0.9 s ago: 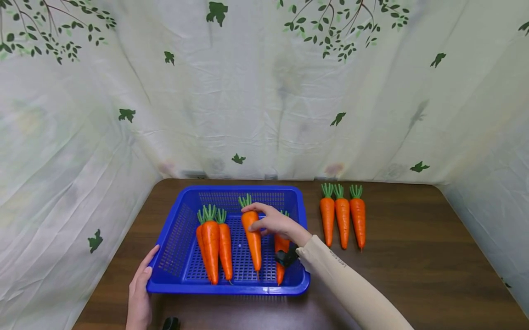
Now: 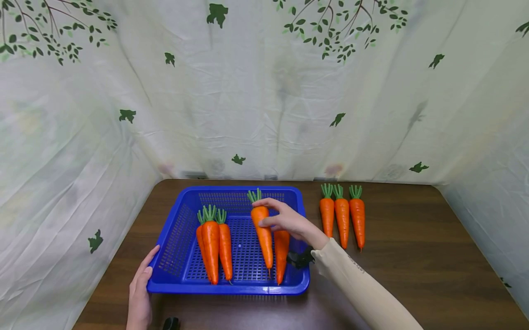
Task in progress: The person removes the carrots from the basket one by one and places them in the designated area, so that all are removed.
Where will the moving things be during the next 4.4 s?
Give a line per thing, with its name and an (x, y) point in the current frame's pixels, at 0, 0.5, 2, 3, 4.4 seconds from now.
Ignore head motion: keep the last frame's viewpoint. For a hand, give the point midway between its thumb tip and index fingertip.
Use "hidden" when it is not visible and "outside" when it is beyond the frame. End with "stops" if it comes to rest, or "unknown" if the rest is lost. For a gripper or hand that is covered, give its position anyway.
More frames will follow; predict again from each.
orange toy carrot with green top: (264, 231) (269, 230) (298, 222) (324, 221) (353, 221)
right hand: (248, 214) (255, 212) (285, 204) (312, 202) (340, 204)

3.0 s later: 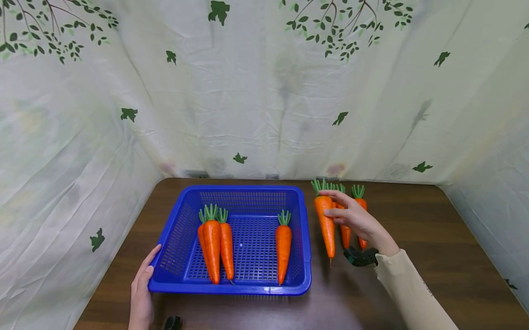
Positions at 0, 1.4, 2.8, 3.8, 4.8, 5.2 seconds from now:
orange toy carrot with green top: (326, 221) (355, 221) (375, 221) stops
right hand: (314, 202) (342, 204) (364, 202) stops

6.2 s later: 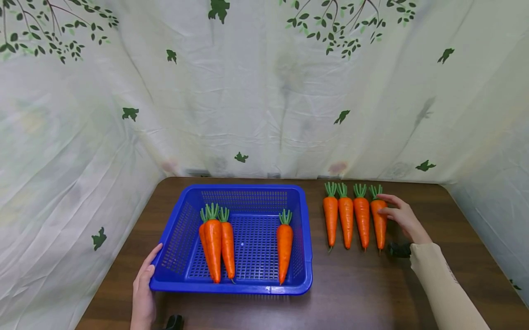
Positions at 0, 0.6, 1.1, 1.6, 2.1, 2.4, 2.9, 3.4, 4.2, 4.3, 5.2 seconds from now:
right hand: (370, 202) (373, 197) (365, 197) (352, 194) (339, 195) (331, 195) (318, 198) (300, 202) (274, 211) (272, 212) (265, 222)

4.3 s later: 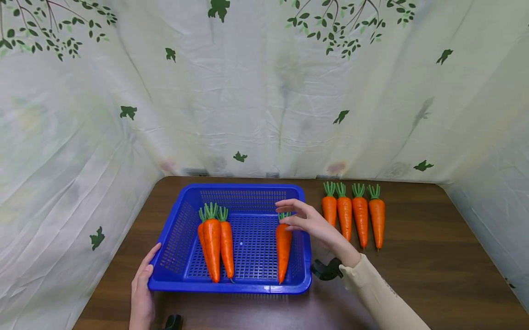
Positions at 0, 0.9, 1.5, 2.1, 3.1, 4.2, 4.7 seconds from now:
orange toy carrot with green top: (283, 247) (283, 247) (283, 247) (283, 247) (277, 249) (271, 250) (265, 252)
right hand: (272, 211) (264, 221) (260, 224) (259, 225) (258, 228) (254, 236) (252, 240)

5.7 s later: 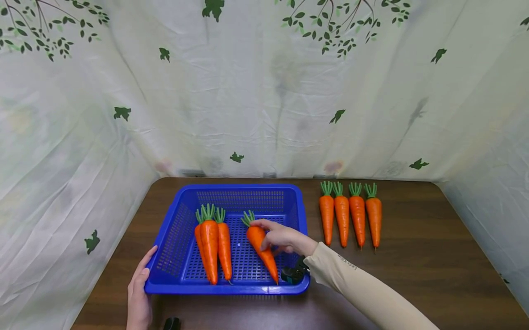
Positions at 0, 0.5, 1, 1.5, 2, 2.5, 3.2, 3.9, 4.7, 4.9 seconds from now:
orange toy carrot with green top: (262, 249) (259, 240) (262, 233) (270, 228) (280, 224) (293, 222) (309, 224) (321, 228) (330, 240) (331, 245)
right hand: (248, 237) (247, 226) (251, 218) (260, 212) (271, 207) (284, 205) (301, 207) (314, 211) (323, 224) (324, 228)

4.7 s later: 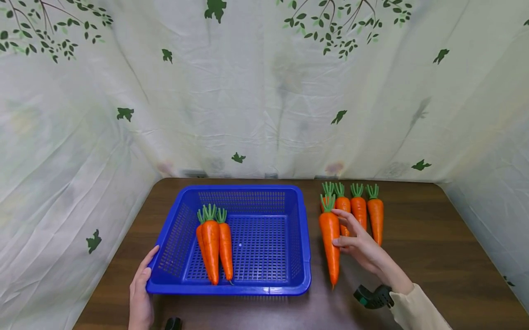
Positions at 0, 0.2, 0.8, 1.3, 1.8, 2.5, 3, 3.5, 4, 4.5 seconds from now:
orange toy carrot with green top: (331, 241) (332, 246) (335, 259) (335, 271) (335, 282) (336, 289) (336, 291) stops
right hand: (324, 225) (325, 229) (327, 241) (327, 252) (327, 263) (326, 269) (326, 271) (324, 273) stops

